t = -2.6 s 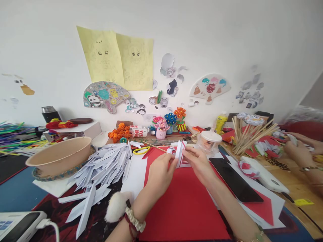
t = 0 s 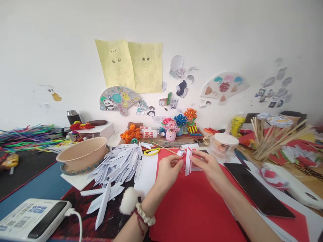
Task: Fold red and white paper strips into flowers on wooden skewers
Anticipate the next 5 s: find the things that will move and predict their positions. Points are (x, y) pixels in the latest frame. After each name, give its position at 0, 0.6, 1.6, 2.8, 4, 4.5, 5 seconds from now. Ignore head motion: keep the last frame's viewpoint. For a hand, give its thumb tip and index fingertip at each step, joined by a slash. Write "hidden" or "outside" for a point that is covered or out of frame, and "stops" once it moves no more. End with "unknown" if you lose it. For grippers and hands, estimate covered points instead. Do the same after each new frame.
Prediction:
stack of folded red and white paper strips: (188, 161) (190, 158) (192, 159) (189, 157) (192, 156) (192, 157) (189, 162)
folded white paper strip: hidden hidden (164, 166) (184, 159) (176, 155) (181, 160) (180, 159)
left hand: (183, 161)/(186, 162) (186, 164)/(186, 159) (165, 167)/(163, 170) (188, 159)/(187, 158) (181, 157)/(180, 160) (187, 163)/(184, 167) (188, 162)/(183, 169)

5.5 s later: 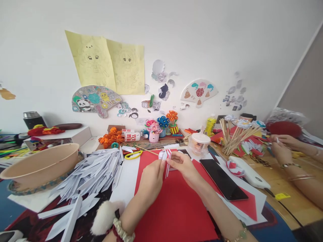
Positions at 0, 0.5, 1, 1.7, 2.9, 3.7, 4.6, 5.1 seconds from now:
stack of folded red and white paper strips: (168, 163) (166, 164) (163, 166) (163, 166) (158, 170) (156, 175) (157, 163) (159, 164)
left hand: (164, 161)/(164, 173) (164, 164)/(165, 169) (157, 172)/(164, 154) (163, 165)/(164, 161) (158, 167)/(157, 170) unknown
right hand: (166, 161)/(164, 157) (165, 162)/(164, 160) (160, 172)/(159, 169) (159, 170)/(164, 174) (175, 154)/(173, 157) (160, 170)/(160, 173) (162, 164)/(163, 157) (161, 166)/(160, 160)

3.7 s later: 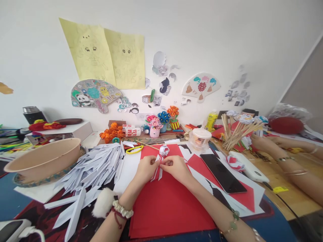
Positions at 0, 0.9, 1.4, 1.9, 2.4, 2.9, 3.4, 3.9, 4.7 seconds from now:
stack of folded red and white paper strips: (157, 169) (159, 157) (161, 159) (162, 162) (164, 162) (167, 166) (166, 172) stops
right hand: (160, 164)/(161, 167) (163, 158)/(164, 151) (162, 160)/(161, 155) (160, 164)/(160, 160) (161, 170)/(163, 167) (165, 167)/(167, 168) (169, 169)/(168, 171) (169, 157)/(167, 154) (146, 158)/(142, 157)

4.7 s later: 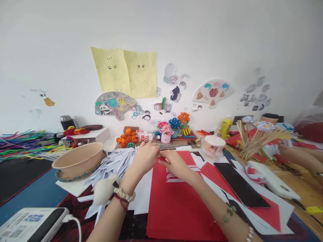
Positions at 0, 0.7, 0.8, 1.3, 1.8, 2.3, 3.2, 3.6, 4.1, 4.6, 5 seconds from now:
folded red paper strip: hidden (173, 150) (172, 149) (169, 153) (168, 156) (168, 157) (169, 156) (168, 154) (171, 151) (162, 157) (155, 162)
folded white paper strip: hidden (154, 141) (161, 150) (161, 153) (164, 157) (167, 155) hidden hidden hidden hidden hidden
folded white paper strip: hidden hidden hidden hidden hidden hidden hidden (144, 146) (169, 148) (167, 150) (151, 151)
left hand: (157, 154)/(159, 155) (153, 143)/(154, 145) (158, 143)/(158, 144) (161, 147)/(159, 149) (166, 149)/(165, 152) (170, 152)/(168, 152) (137, 157)/(140, 157) (141, 153)/(143, 155) (167, 156)/(167, 160) (171, 159)/(172, 162) (156, 156)/(156, 164)
right hand: (160, 162)/(156, 161) (172, 144)/(170, 141) (171, 145)/(171, 140) (169, 150)/(167, 151) (167, 153)/(166, 149) (166, 154)/(164, 154) (167, 156)/(172, 157) (166, 155)/(170, 156) (170, 151)/(172, 152) (168, 155)/(169, 154) (197, 140)/(194, 137)

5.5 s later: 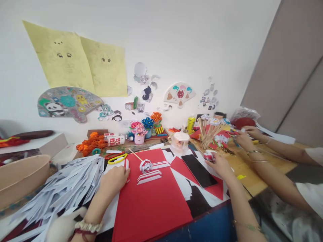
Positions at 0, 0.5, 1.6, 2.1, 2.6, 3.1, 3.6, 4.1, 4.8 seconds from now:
folded white paper strip: (124, 163) (127, 168) hidden hidden hidden hidden hidden hidden hidden
red and white paper flower head: (209, 157) (198, 144) (144, 161) (144, 162) (150, 161) (150, 167) (150, 172) (148, 172) (145, 162)
left hand: (128, 169)/(124, 178) (125, 160)/(123, 167) (144, 161)/(147, 155) (143, 163)/(143, 156) (150, 164)/(149, 159) (145, 166)/(149, 162) (148, 169)/(150, 172) (149, 163)/(148, 170) (148, 159)/(147, 160)
right hand: (207, 160)/(209, 157) (199, 151)/(204, 138) (149, 161)/(147, 153) (149, 164)/(147, 155) (155, 165)/(150, 154) (154, 167)/(147, 160) (156, 168)/(148, 166) (152, 171)/(149, 167) (152, 166)/(150, 159)

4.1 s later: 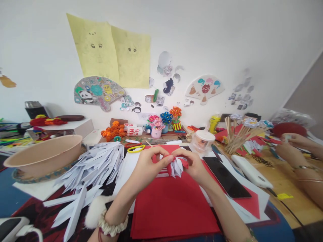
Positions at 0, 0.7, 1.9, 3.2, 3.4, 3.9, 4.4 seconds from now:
red and white paper flower head: (176, 165) (173, 153) (171, 151) (170, 155) (168, 157) (169, 156) (171, 152)
left hand: (174, 156)/(171, 163) (172, 152)/(169, 152) (168, 152)/(161, 152) (162, 152)/(164, 155) (162, 153)/(165, 157) (162, 153)/(164, 157) (159, 147)/(159, 150)
right hand: (174, 164)/(171, 160) (174, 160)/(172, 152) (171, 155)/(171, 150) (171, 160)/(170, 153) (170, 161)/(169, 155) (170, 162)/(170, 155) (169, 158)/(169, 154)

